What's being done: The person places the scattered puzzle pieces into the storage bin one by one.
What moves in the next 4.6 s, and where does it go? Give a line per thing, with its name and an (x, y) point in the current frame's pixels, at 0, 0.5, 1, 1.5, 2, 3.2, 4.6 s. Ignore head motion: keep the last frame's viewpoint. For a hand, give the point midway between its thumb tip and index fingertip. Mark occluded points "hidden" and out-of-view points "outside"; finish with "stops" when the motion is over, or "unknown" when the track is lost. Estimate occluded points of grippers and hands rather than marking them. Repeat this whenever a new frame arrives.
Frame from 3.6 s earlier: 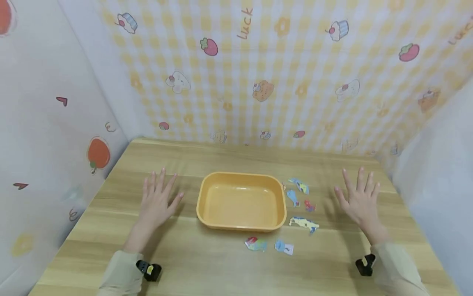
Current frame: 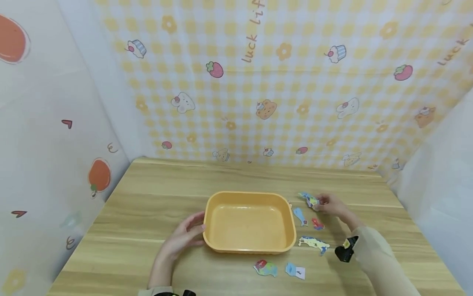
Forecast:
blue and yellow puzzle piece: (310, 201) (308, 186) (295, 186) (283, 187) (275, 194) (266, 210) (263, 211)
right hand: (314, 206) (310, 191) (298, 189) (287, 189) (278, 195) (269, 209) (266, 205)

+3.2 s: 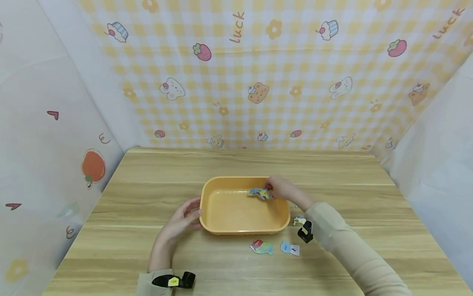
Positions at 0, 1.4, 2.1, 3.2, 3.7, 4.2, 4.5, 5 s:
light blue puzzle piece: (294, 196) (294, 196) (294, 196) (292, 195) (292, 192) (296, 191) (295, 189) (292, 181)
right hand: (264, 192) (261, 189) (287, 178) (289, 195) (289, 192) (294, 190) (293, 187) (290, 178)

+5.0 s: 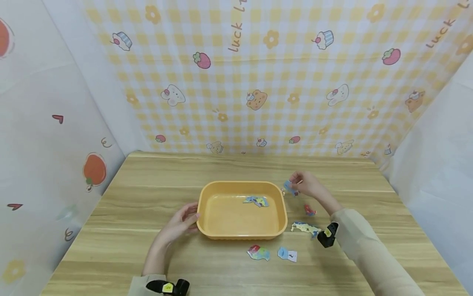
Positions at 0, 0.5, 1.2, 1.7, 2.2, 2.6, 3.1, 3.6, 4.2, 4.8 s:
light blue puzzle piece: (290, 187) (285, 181) (262, 179) (249, 185) (234, 194) (230, 198) (225, 202) (224, 202) (225, 202) (229, 202)
right hand: (289, 185) (283, 178) (258, 177) (244, 183) (231, 192) (226, 195) (222, 200) (221, 199) (223, 200) (237, 188)

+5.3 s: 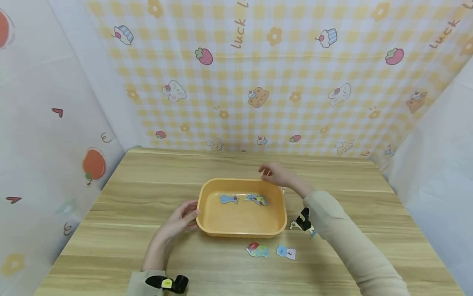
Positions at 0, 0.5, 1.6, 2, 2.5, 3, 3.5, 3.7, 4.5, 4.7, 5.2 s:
tiny pink and white puzzle piece: (283, 192) (283, 192) (283, 191) (283, 189) (286, 188) (288, 187) (288, 183) (287, 181) (275, 181) (271, 182) (259, 185)
right hand: (258, 176) (270, 180) (280, 190) (280, 191) (285, 190) (288, 188) (287, 184) (286, 181) (272, 179) (268, 179) (255, 183)

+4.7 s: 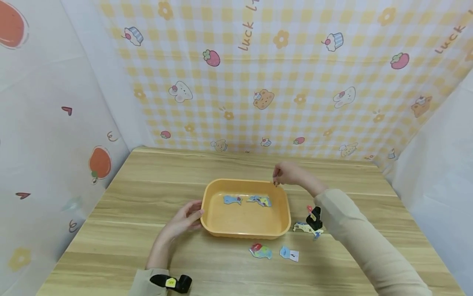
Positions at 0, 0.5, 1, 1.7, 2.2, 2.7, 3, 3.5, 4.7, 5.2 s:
tiny pink and white puzzle piece: (276, 183) (264, 186) (257, 190) (244, 195) (235, 197) (225, 200) (221, 202) (218, 204) stops
right hand: (272, 180) (260, 184) (252, 188) (239, 192) (230, 196) (220, 198) (216, 200) (214, 203) (248, 190) (265, 188)

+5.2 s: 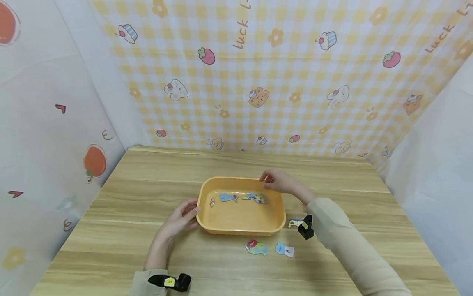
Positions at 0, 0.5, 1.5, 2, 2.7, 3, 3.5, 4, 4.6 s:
small red puzzle piece: (307, 207) (307, 207) (307, 208) (307, 207) (308, 206) (308, 207) (309, 200) (303, 190) (289, 175)
right hand: (260, 185) (274, 178) (306, 203) (308, 214) (309, 213) (313, 213) (312, 204) (304, 194) (290, 179)

